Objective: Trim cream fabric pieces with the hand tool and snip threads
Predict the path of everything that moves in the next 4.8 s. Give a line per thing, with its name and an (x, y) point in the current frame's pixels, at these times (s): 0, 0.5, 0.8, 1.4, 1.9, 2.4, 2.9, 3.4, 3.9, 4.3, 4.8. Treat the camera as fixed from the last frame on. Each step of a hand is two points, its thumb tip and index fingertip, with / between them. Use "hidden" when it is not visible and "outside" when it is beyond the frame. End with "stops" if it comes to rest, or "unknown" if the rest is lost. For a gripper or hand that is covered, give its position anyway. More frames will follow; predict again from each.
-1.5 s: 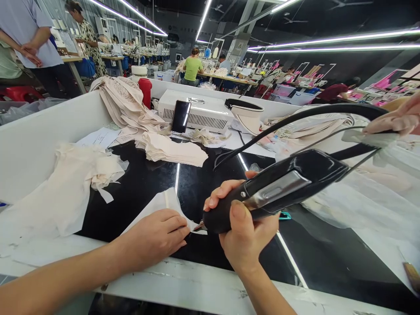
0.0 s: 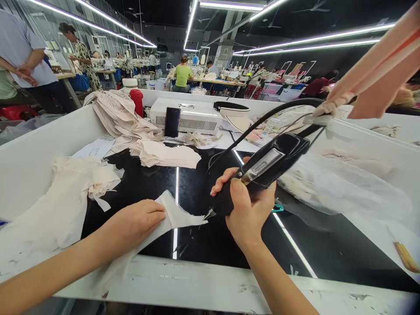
black handheld electric fabric cutter: (258, 173) (242, 171) (240, 173) (232, 176) (235, 186) (243, 193) (236, 195) (251, 179) (246, 193) (264, 205) (252, 180)
cream fabric piece: (156, 227) (160, 248) (160, 257) (159, 258) (158, 261) (157, 264) (160, 265) (142, 232) (150, 229) (151, 234) (152, 235)
left hand: (160, 218)/(167, 221) (177, 235)/(182, 222) (173, 252)/(183, 225) (171, 251)/(173, 235) (173, 251)/(179, 233) (173, 251)/(181, 232) (164, 238)/(160, 242) (135, 217)/(162, 218) (163, 204)/(177, 205) (165, 210)/(174, 209) (167, 212)/(174, 210)
right hand: (227, 176)/(244, 166) (210, 176)/(225, 173) (208, 182)/(225, 179) (198, 188)/(211, 179) (198, 200)/(214, 186) (206, 216)/(218, 183) (199, 211)/(217, 186) (207, 195)/(227, 180) (210, 206)/(223, 180) (224, 214)/(234, 189) (221, 187)/(232, 167)

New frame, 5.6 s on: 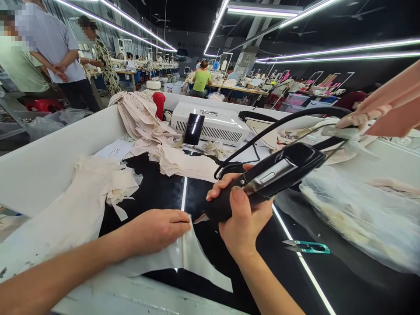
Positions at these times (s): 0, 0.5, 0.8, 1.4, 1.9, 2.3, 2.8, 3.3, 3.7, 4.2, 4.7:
black handheld electric fabric cutter: (266, 181) (257, 180) (261, 183) (264, 190) (285, 200) (278, 201) (291, 210) (349, 233) (394, 285) (380, 262) (311, 233)
cream fabric piece: (169, 255) (168, 255) (168, 255) (167, 255) (171, 260) (170, 260) (170, 261) (169, 255) (160, 241) (158, 240) (157, 238)
left hand: (184, 230)/(190, 231) (184, 231)/(192, 231) (183, 230)/(191, 230) (181, 231)/(189, 232) (192, 246)/(195, 244) (188, 248)/(191, 247) (183, 249)/(189, 253) (181, 243)/(186, 248) (191, 264)/(195, 267) (184, 264)/(194, 267) (186, 264)/(197, 266)
right hand: (228, 182)/(245, 169) (220, 183)/(236, 173) (224, 184)/(240, 173) (224, 191)/(240, 178) (242, 199)/(256, 183) (232, 202)/(249, 185) (239, 208)/(255, 190) (272, 228)/(285, 203) (289, 264)/(304, 233) (284, 248)/(299, 220) (247, 224)/(265, 204)

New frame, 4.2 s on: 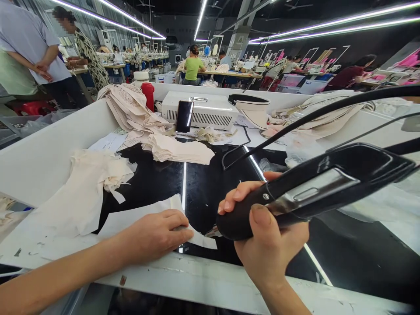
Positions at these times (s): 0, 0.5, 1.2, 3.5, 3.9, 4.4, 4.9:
black handheld electric fabric cutter: (312, 191) (269, 182) (252, 172) (268, 157) stops
cream fabric piece: (156, 219) (156, 217) (156, 215) (181, 249) stops
teal thread snips: (281, 205) (281, 205) (281, 205) (224, 235) (208, 235) stops
left hand: (181, 235)/(190, 237) (182, 236)/(192, 236) (183, 235)/(192, 236) (209, 220)/(198, 220) (211, 222)/(197, 223) (211, 222)/(197, 224) (208, 219)/(195, 222)
right hand: (248, 197)/(265, 177) (223, 186)/(240, 170) (212, 178)/(230, 164) (226, 235)/(207, 232) (211, 235)/(195, 232) (208, 235)/(194, 228) (208, 233)/(192, 233)

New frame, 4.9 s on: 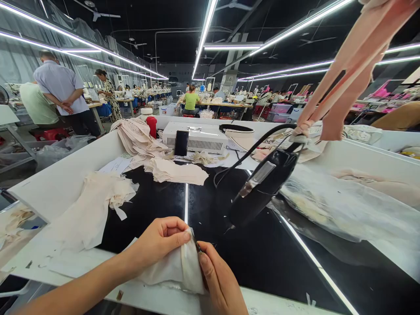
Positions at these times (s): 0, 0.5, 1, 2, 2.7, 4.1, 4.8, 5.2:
cream fabric piece: (174, 265) (175, 266) (175, 269) (168, 263) (167, 266) hidden (196, 262) (188, 239)
teal thread snips: (198, 249) (198, 249) (201, 250) (201, 260) (203, 261) (202, 240) (251, 237) (281, 235)
left hand: (197, 232)/(189, 239) (198, 236)/(190, 242) (200, 242)/(193, 247) (191, 254)/(186, 260) (189, 257)/(186, 263) unknown
right hand: (200, 249)/(187, 252) (200, 250)/(187, 253) (203, 250)/(190, 258) (204, 260)/(193, 270) (206, 260)/(198, 276) (208, 244)/(199, 233) unknown

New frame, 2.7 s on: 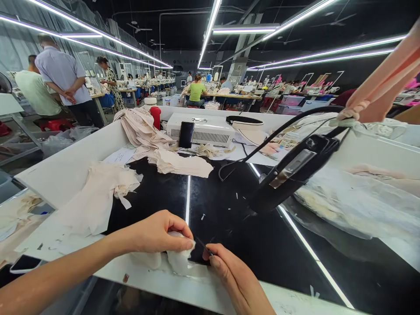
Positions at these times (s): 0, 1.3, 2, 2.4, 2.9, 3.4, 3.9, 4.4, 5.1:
cream fabric piece: (172, 254) hidden (202, 251) (195, 230) (171, 216) (181, 163) (184, 163) stops
teal thread snips: (207, 251) (206, 231) (254, 231) (293, 230) stops
right hand: (210, 251)/(202, 264) (212, 235)/(203, 224) unknown

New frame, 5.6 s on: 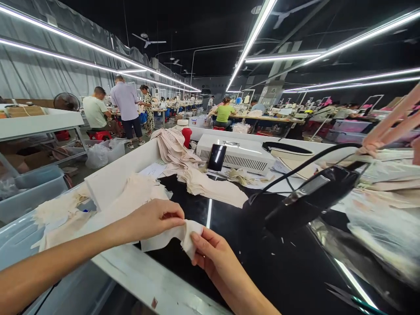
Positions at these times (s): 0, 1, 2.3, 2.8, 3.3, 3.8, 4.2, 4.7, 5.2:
black handheld electric fabric cutter: (314, 198) (314, 198) (314, 198) (314, 198) (314, 198) (314, 198) (376, 228) (354, 223) (307, 234)
cream fabric piece: (172, 234) (185, 244) (193, 244) (192, 235) stops
left hand: (183, 220)/(180, 226) (205, 216)/(193, 228) (175, 222)/(174, 228) (214, 264)/(222, 256) (212, 260)/(223, 253) (209, 258)/(220, 254) (216, 265)/(218, 263) (224, 270)/(215, 273) (222, 269)/(220, 273)
right hand: (193, 228)/(185, 235) (203, 251)/(205, 256) (216, 231)/(219, 237) (226, 222)/(224, 225) (223, 242)/(214, 238) (278, 275)/(264, 263) (313, 240)/(380, 222) (293, 221)/(334, 224) (269, 238)/(288, 232)

